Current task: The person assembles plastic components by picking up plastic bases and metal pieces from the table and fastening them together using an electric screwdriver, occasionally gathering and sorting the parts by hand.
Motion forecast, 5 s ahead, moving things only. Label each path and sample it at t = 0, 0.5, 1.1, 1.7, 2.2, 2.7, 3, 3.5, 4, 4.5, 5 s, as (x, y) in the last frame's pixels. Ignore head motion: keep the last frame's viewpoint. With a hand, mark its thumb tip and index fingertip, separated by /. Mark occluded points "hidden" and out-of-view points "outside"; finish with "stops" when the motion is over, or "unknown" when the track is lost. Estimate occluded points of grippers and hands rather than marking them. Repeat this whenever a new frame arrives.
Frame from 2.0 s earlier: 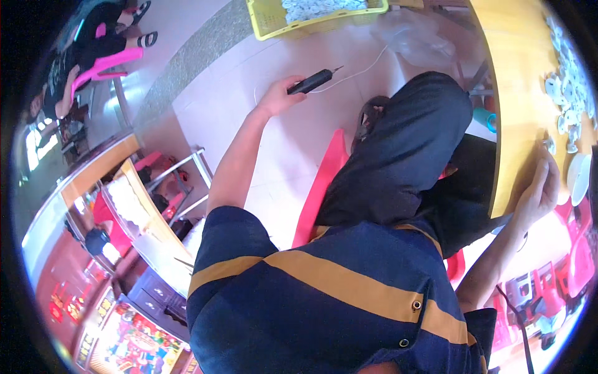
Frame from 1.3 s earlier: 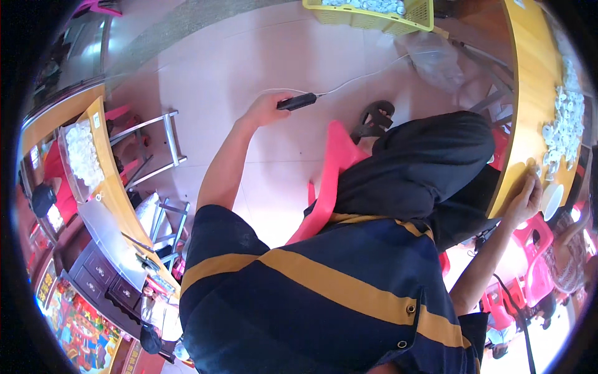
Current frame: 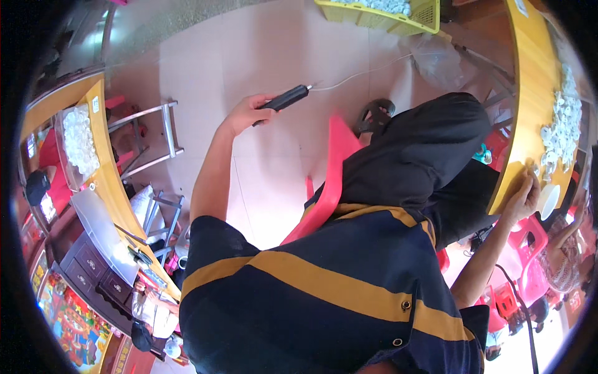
black electric screwdriver: (283, 100) (425, 135) (470, 181) (456, 188) (460, 192) (480, 203) (483, 197) (484, 193) (485, 188) (488, 184) (493, 186)
handful of white plastic bases: hidden hidden (544, 137) (544, 137) (544, 137) (544, 137) (544, 137) (544, 137) (544, 137) (542, 136) (544, 159)
left hand: (274, 115)/(281, 102) (388, 156)/(412, 121) (448, 195)/(467, 172) (436, 198)/(453, 181) (439, 201)/(456, 184) (463, 214)/(477, 196) (472, 205)/(479, 193) (470, 205)/(480, 190) (472, 201)/(481, 183) (474, 199)/(484, 180) (478, 201)/(487, 181)
right hand: (531, 179)/(531, 171) (527, 180)/(521, 158) (519, 199)/(509, 189) (548, 192)/(549, 188) (535, 175)/(536, 172) (538, 174)/(538, 171) (541, 174)/(539, 172) (547, 174)/(549, 174) (546, 169)/(552, 166) (544, 126)/(553, 126) (541, 141)/(550, 140)

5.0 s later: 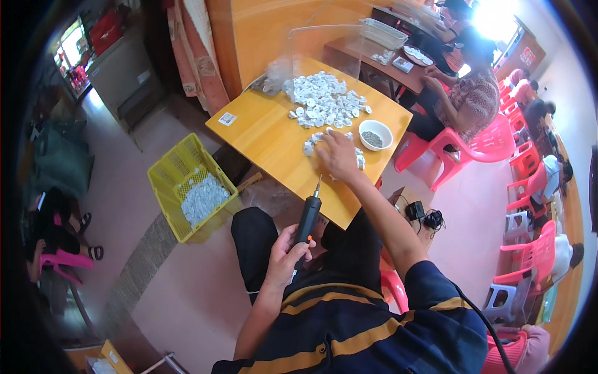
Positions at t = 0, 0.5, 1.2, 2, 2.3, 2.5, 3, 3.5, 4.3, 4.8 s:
black electric screwdriver: (306, 225) (301, 224) (314, 239) stops
handful of white plastic bases: (335, 150) (346, 154) (342, 159) stops
left hand: (306, 244)/(305, 227) (301, 243)/(301, 226) (317, 256)/(318, 240) (315, 251)/(321, 240) (317, 252)/(320, 243) (317, 254)/(319, 245) (321, 253)/(322, 249) stops
right hand: (319, 150)/(322, 138) (308, 163)/(313, 152) (368, 137)/(369, 135) (363, 126)/(364, 127) (331, 167)/(328, 169) (322, 184)/(319, 186) (334, 185)/(331, 183) (336, 187)/(333, 192) (342, 181)/(345, 178) (350, 173)/(351, 173)

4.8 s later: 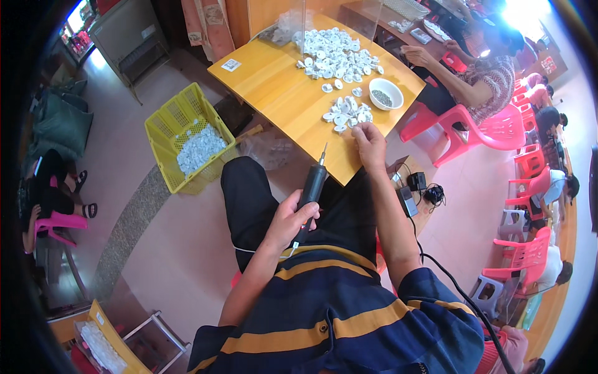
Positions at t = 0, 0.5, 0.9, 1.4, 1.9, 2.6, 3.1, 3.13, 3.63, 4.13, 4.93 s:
black electric screwdriver: (310, 195) (311, 196) (312, 197) (316, 199) (319, 201) (321, 204) (318, 209) (319, 209) (321, 210) (317, 207) (310, 202)
left hand: (315, 204)/(315, 202) (317, 205)/(316, 202) (317, 205)/(318, 203) (320, 208)/(322, 203) (323, 211)/(324, 204) (326, 215)/(327, 204) (320, 215)/(325, 208) stops
right hand: (354, 129)/(355, 130) (352, 141)/(350, 145) (347, 149)/(345, 148) (348, 151)/(347, 151) (348, 153)/(346, 151) (350, 155)/(344, 156) (346, 158)/(343, 162) (346, 158)/(343, 162) (347, 156)/(342, 161) (343, 157)/(335, 157) (336, 127)/(342, 129)

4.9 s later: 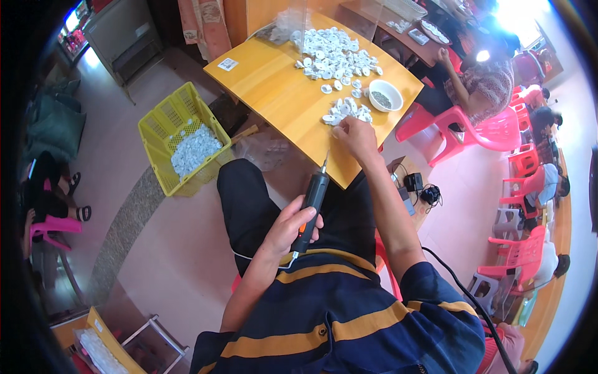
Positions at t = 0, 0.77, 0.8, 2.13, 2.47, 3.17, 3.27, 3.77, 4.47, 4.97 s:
right hand: (337, 129)/(343, 130) (343, 153)/(337, 146) (342, 154)/(336, 147) (338, 160)/(335, 154) (339, 160)/(335, 154) (339, 160)/(335, 155) (334, 162)/(329, 157) stops

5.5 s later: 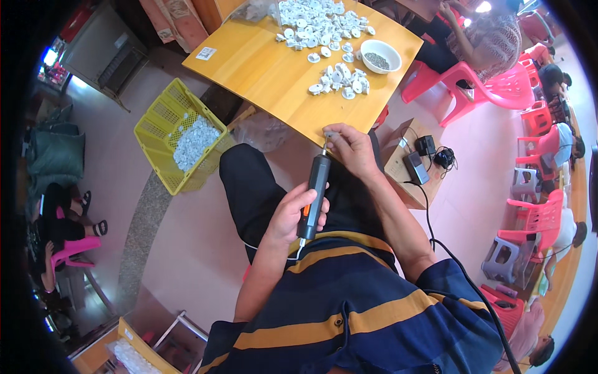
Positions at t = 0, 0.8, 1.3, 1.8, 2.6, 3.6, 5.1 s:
black electric screwdriver: (315, 192) (313, 189) (295, 181) (287, 180) (294, 181) (295, 182) (310, 189)
round white plastic base: (331, 135) (332, 132) (302, 106) (251, 49) stops
left hand: (312, 190)/(325, 185) (309, 186)/(328, 182) (291, 183)/(307, 174) (285, 180)/(298, 171) (293, 180)/(306, 173) (295, 182)/(306, 174) (314, 193)/(317, 186)
right hand: (332, 136)/(325, 131) (330, 134)/(325, 130) (300, 109)/(306, 102) (337, 99)/(342, 96) (352, 99)/(354, 97) (349, 98)/(353, 97) (327, 122)/(328, 120)

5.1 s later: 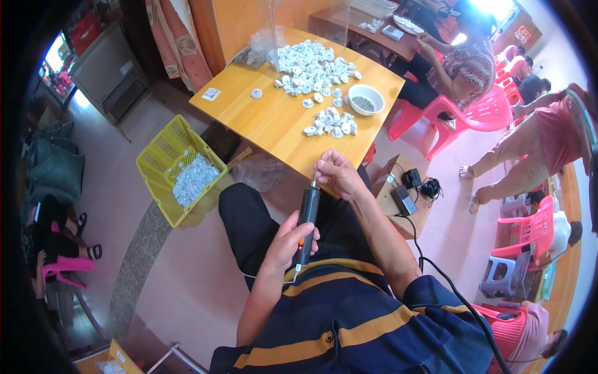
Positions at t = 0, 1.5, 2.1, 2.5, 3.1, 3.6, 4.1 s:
round white plastic base: (309, 131) (309, 131) (309, 131) (306, 133) (319, 154) (315, 160) (313, 162)
right hand: (320, 161)/(321, 160) (313, 124)/(315, 120) (308, 136)/(311, 126) (304, 137)/(305, 127) (316, 151)/(313, 145) (311, 161)/(309, 156) (309, 165)/(307, 161)

